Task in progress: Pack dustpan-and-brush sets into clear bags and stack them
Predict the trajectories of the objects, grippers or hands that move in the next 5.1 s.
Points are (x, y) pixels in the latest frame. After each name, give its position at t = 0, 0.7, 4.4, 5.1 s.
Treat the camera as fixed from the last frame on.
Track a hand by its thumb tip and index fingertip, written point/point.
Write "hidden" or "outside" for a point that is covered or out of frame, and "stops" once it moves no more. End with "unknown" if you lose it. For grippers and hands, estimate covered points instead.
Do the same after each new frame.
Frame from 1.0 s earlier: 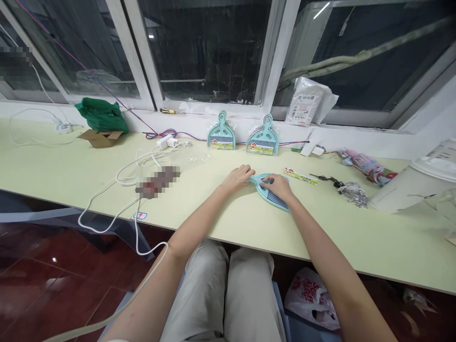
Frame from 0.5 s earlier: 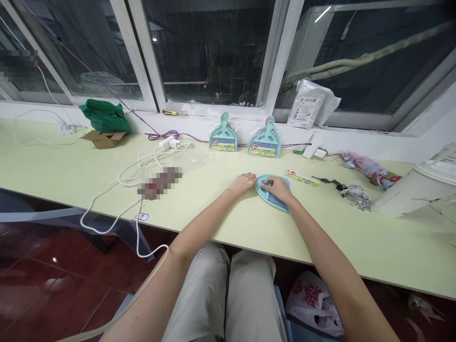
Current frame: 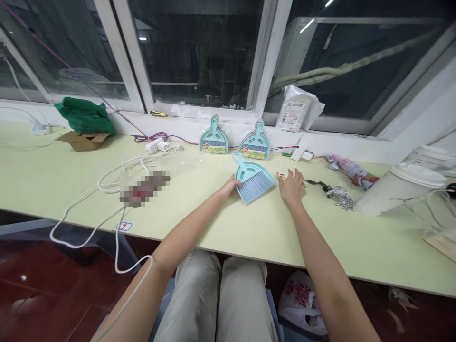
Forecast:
light blue dustpan-and-brush set: (252, 181) (235, 172) (255, 179) (256, 175)
yellow printed label card: (291, 181) (268, 186) (258, 180) (260, 175)
clear plastic bag: (183, 165) (183, 165) (183, 165) (208, 173)
left hand: (244, 185)/(243, 176) (229, 173)/(227, 168) (214, 161)/(211, 150) (211, 177)/(213, 178)
right hand: (280, 176)/(285, 172) (266, 182)/(265, 181) (260, 183)/(264, 180) (261, 179)/(265, 176)

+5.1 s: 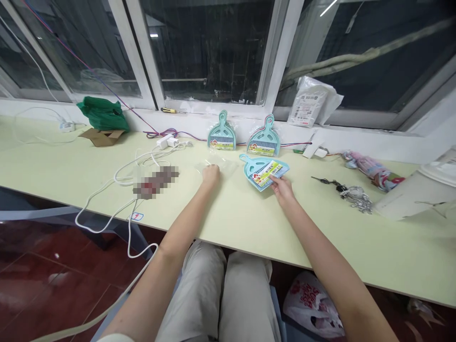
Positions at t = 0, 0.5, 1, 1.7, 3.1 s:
light blue dustpan-and-brush set: (264, 172) (254, 177) (258, 170) (260, 165) (248, 163)
yellow printed label card: (267, 172) (259, 177) (262, 173) (265, 169) (250, 167)
clear plastic bag: (215, 168) (217, 163) (232, 161) (248, 159) (255, 170)
left hand: (218, 173)/(219, 174) (218, 166)/(220, 165) (239, 164)/(235, 155) (249, 166)/(249, 164) (238, 171)/(242, 168)
right hand: (269, 176)/(273, 173) (260, 180)/(264, 176) (262, 176)/(267, 173) (265, 172)/(268, 172) (268, 178)/(266, 170)

